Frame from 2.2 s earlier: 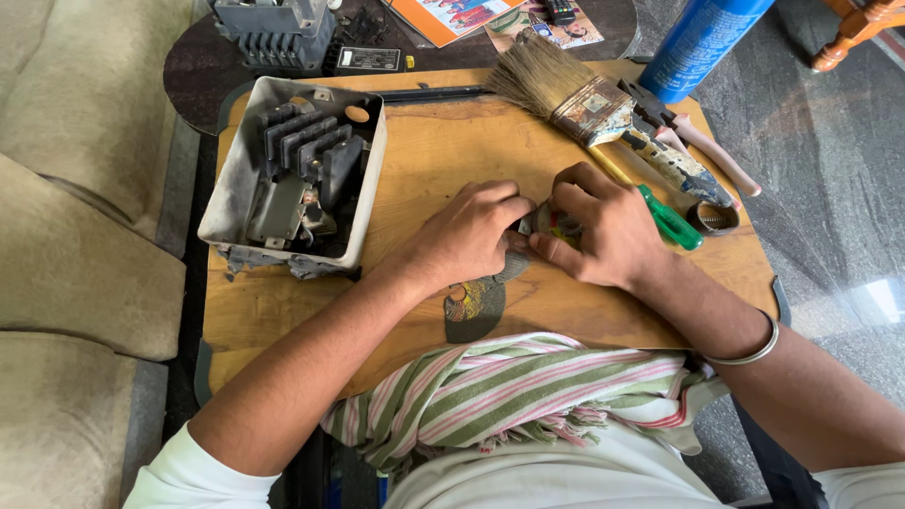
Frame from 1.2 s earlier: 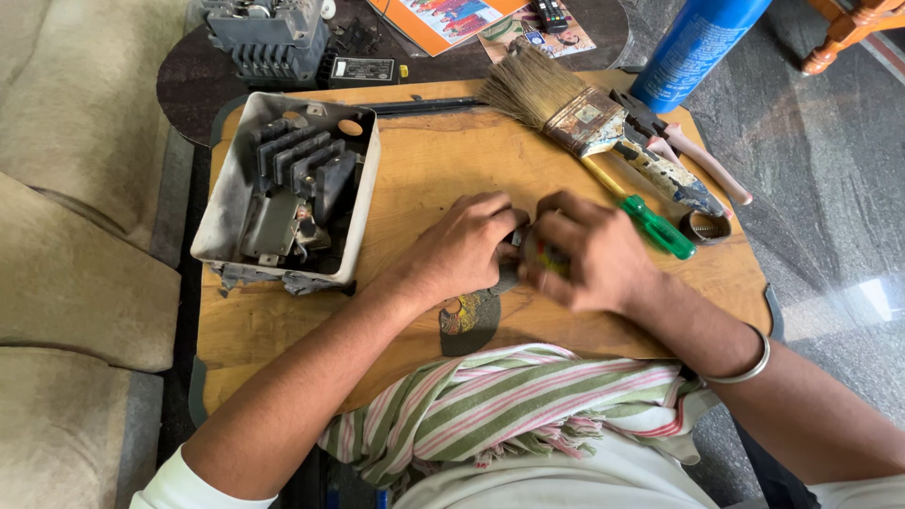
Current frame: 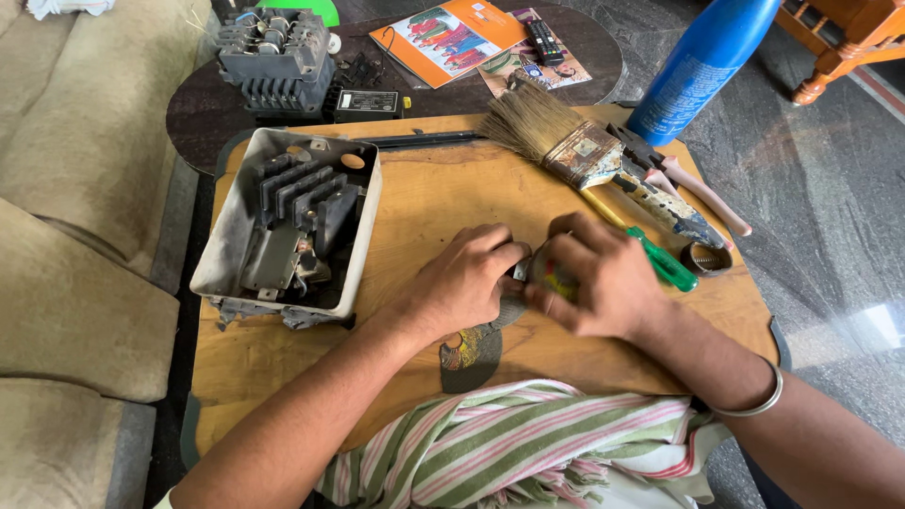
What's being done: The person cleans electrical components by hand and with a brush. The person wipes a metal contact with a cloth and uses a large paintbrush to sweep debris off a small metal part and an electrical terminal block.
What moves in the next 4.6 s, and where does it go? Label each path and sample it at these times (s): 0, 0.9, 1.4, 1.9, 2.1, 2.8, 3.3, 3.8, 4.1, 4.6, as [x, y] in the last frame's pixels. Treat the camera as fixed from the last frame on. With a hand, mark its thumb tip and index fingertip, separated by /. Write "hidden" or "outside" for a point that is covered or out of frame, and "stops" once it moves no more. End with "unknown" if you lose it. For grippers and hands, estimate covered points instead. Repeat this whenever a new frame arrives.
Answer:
right hand: [532, 303]/[547, 270] [535, 293]/[548, 253] [534, 292]/[548, 258] [526, 293]/[544, 260] [531, 298]/[538, 263] [526, 295]/[542, 264] [525, 292]/[546, 260] [535, 284]/[548, 259] [536, 290]/[545, 255] [533, 292]/[549, 265]

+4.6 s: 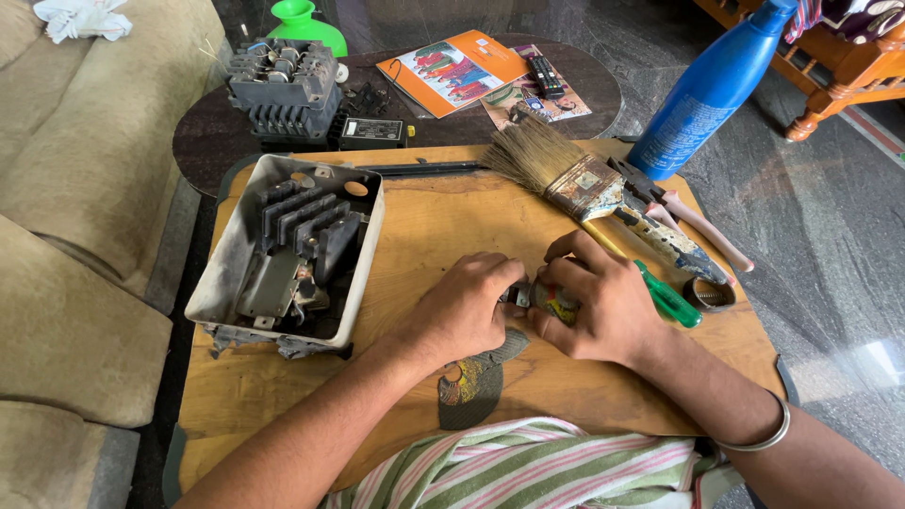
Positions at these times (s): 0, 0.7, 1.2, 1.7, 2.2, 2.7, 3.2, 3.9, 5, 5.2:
round abrasive disc with yellow label: [556, 301] [556, 305] [549, 321] [558, 304] [563, 296] [565, 294] [569, 292] [563, 298] [560, 291] [561, 285]
left hand: [499, 302]/[517, 281] [503, 304]/[515, 286] [511, 311]/[515, 289] [496, 304]/[513, 286] [504, 306]/[517, 287] [513, 310]/[517, 288] [521, 315]/[519, 291] [510, 313]/[519, 287] [506, 302]/[514, 276] [508, 303]/[515, 278]
right hand: [534, 318]/[551, 291] [534, 322]/[548, 291] [536, 333]/[545, 302] [538, 319]/[556, 296] [544, 308]/[553, 286] [547, 307]/[552, 285] [549, 307]/[558, 284] [538, 322]/[554, 300] [539, 309]/[547, 284] [536, 311]/[550, 289]

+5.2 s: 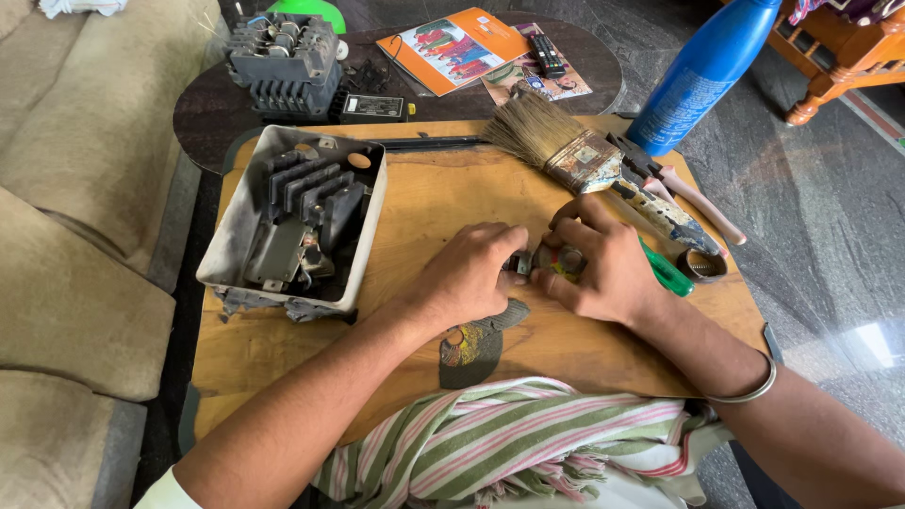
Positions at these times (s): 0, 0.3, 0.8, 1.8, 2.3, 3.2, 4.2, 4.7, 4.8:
round abrasive disc with yellow label: [561, 260] [561, 264] [561, 264] [562, 263] [561, 269] [559, 269] [560, 267] [565, 263] [550, 280]

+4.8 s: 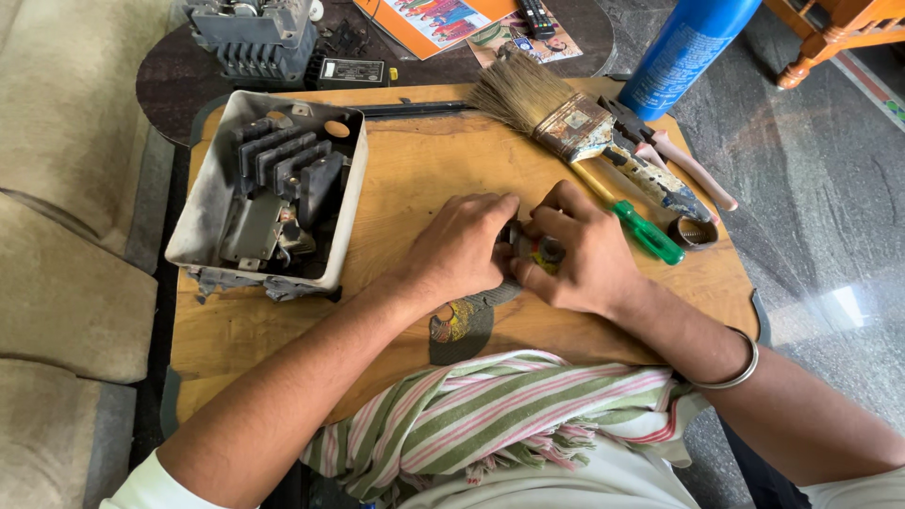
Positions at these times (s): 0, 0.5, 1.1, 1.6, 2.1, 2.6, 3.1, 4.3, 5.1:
small metal contact bracket: [508, 232] [513, 230] [510, 230] [513, 228] [514, 229] [515, 230] [515, 230] [500, 177] [498, 163]
round abrasive disc with yellow label: [542, 250] [554, 234] [542, 248] [550, 238] [559, 230] [564, 221] [563, 225] [581, 213] [601, 137]
left hand: [501, 259]/[505, 224] [496, 251]/[511, 213] [499, 257]/[503, 225] [502, 248]/[513, 206] [497, 247]/[510, 215] [514, 247]/[514, 215] [512, 248]/[509, 221] [512, 198]/[496, 171] [523, 189]/[518, 144]
right hand: [529, 260]/[539, 230] [526, 258]/[541, 233] [520, 259]/[540, 240] [529, 260]/[542, 234] [523, 258]/[542, 238] [535, 243]/[542, 227] [537, 238]/[548, 217] [569, 208]/[588, 153] [593, 119]/[597, 84]

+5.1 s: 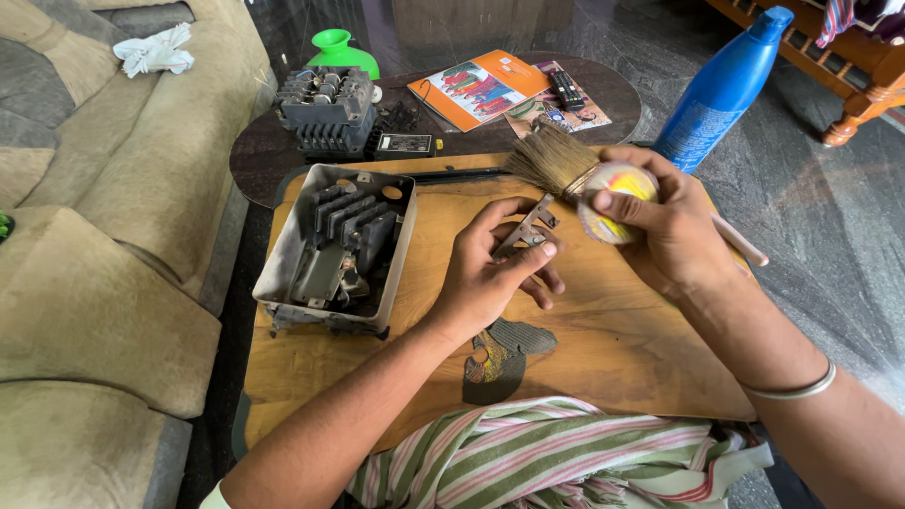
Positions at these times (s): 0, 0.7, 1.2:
small metal contact bracket: [526, 226] [530, 243] [539, 247]
round abrasive disc with yellow label: [618, 202] [577, 205] [559, 213]
left hand: [548, 249]/[544, 210] [561, 256]/[555, 200] [562, 266]/[555, 225]
right hand: [609, 188]/[611, 159] [571, 195]/[582, 165] [569, 161]/[575, 171]

